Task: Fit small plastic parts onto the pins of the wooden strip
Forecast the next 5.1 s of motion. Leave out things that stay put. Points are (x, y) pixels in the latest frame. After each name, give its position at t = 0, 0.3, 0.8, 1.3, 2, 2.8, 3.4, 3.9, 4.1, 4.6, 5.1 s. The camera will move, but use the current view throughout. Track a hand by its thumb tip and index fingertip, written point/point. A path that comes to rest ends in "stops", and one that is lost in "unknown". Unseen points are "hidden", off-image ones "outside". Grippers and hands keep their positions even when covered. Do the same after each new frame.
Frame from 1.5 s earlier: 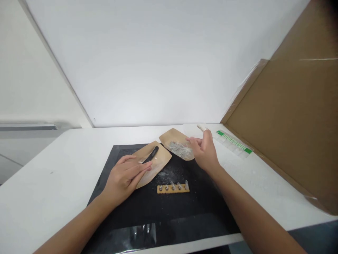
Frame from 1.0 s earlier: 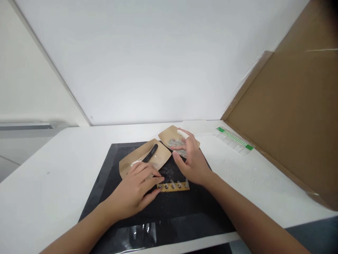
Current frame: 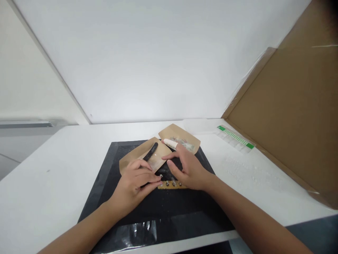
small metal peg with clear plastic tip: (161, 177) (159, 175) (155, 177) (156, 174) (158, 177) (157, 175) (157, 177) (156, 179) (156, 180) (156, 180) (157, 183)
left hand: (161, 182)/(164, 180) (154, 176)/(160, 173) (155, 178)/(156, 173) (152, 174)/(156, 175) (152, 177)/(155, 176) (153, 177)/(154, 176) (151, 175)/(154, 178) (149, 179)/(152, 182) (148, 180)/(153, 182) (151, 178)/(152, 182) (150, 181)/(150, 185)
right hand: (169, 163)/(165, 155) (159, 188)/(167, 178) (159, 180)/(161, 180) (162, 175)/(164, 178) (165, 174)/(169, 180) (162, 176)/(170, 182) (160, 180)/(170, 184) (163, 176)/(168, 184) (163, 178)/(168, 185) (161, 182)/(168, 189) (164, 186)/(167, 193)

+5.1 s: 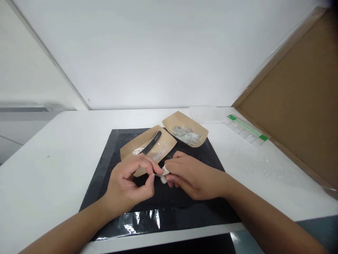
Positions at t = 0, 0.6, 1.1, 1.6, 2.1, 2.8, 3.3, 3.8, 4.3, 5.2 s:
small metal peg with clear plastic tip: (162, 176) (162, 175) (164, 175) (164, 173) hidden hidden (167, 165) (168, 167) (168, 170) (165, 172)
left hand: (153, 174)/(153, 178) (153, 168)/(151, 174) (153, 162)/(149, 169) (150, 160)/(150, 164) (146, 153)/(143, 153) (153, 159)/(153, 156) (154, 159)/(149, 165) (149, 154)/(152, 148) (146, 153)/(152, 147) (147, 157)/(155, 145)
right hand: (169, 179)/(172, 186) (169, 177)/(176, 191) (169, 175)/(177, 189) (169, 174)/(177, 187) (170, 167)/(176, 178) (173, 165)/(185, 168) (173, 168)/(175, 168) (171, 170)/(176, 170) (172, 171)/(172, 172) (173, 180)/(173, 172)

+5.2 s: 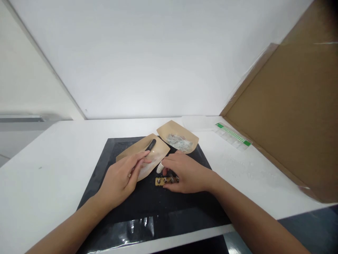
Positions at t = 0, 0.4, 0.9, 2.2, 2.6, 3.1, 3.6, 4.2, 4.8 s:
small metal peg with clear plastic tip: (165, 180) (165, 176) (165, 174) (159, 176) (156, 175) (154, 178) (151, 177) (151, 177) (155, 170)
left hand: (142, 164)/(149, 151) (147, 172)/(154, 164) (151, 181)/(157, 174) (151, 175)/(158, 175) (151, 175)/(157, 177) (150, 179)/(154, 181) (149, 181)/(152, 180) (146, 176)/(148, 173) (149, 177)/(154, 168)
right hand: (166, 186)/(167, 177) (166, 178)/(166, 174) (167, 174)/(164, 171) (160, 184)/(169, 166) (159, 176)/(167, 160) (156, 177)/(168, 162) (155, 174)/(169, 166) (154, 173)/(164, 163) (159, 164)/(159, 157)

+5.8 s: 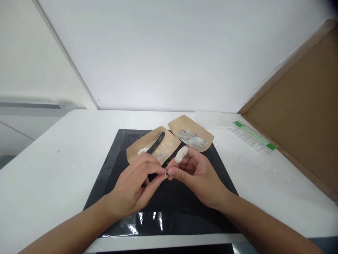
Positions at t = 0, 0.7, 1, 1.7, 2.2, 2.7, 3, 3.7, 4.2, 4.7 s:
left hand: (160, 175)/(166, 173) (162, 174)/(167, 173) (161, 176)/(168, 173) (161, 174)/(167, 170) (159, 176)/(164, 175) (159, 174)/(166, 167) (159, 174)/(164, 172) (158, 175)/(159, 176) (160, 174)/(164, 174) (158, 171)/(161, 177)

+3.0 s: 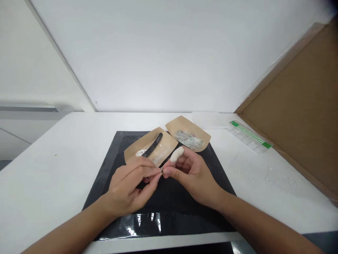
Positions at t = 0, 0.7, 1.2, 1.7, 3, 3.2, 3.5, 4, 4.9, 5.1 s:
small metal peg with clear plastic tip: (162, 171) (160, 171) (163, 171) (162, 173) (162, 170) (161, 170) (161, 170) (167, 161) (173, 154) (173, 156)
left hand: (156, 175)/(161, 172) (155, 175)/(156, 177) (157, 175)/(161, 174) (155, 172)/(158, 178) (156, 173)/(162, 171) (156, 175)/(160, 174) (153, 174)/(154, 176) unknown
right hand: (163, 172)/(170, 163) (161, 172)/(168, 165) (162, 172)/(171, 166) (161, 171)/(170, 165) (163, 170)/(171, 166) (162, 171)/(169, 166) (162, 169)/(169, 164) (168, 158)/(176, 158) (174, 155)/(178, 152) (173, 157)/(176, 152)

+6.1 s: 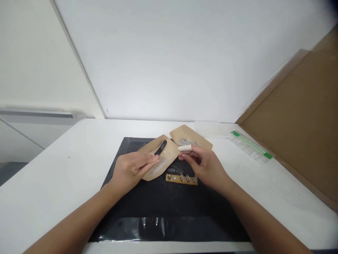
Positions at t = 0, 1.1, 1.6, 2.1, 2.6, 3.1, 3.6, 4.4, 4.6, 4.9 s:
small metal peg with clear plastic tip: (180, 155) (174, 168) (174, 173) (174, 178) stops
left hand: (156, 161)/(159, 158) (152, 156)/(151, 149) (146, 154)/(150, 135) (157, 164)/(163, 157) (166, 181)/(172, 171) (167, 182)/(170, 176) (167, 179)/(172, 176) (169, 180)/(172, 177) stops
right hand: (182, 155)/(181, 156) (177, 170)/(182, 171) (175, 175)/(179, 174) (174, 178)/(178, 178) (176, 181)/(176, 174) (176, 177)/(177, 176) (173, 175)/(178, 174) (179, 176)/(177, 175) stops

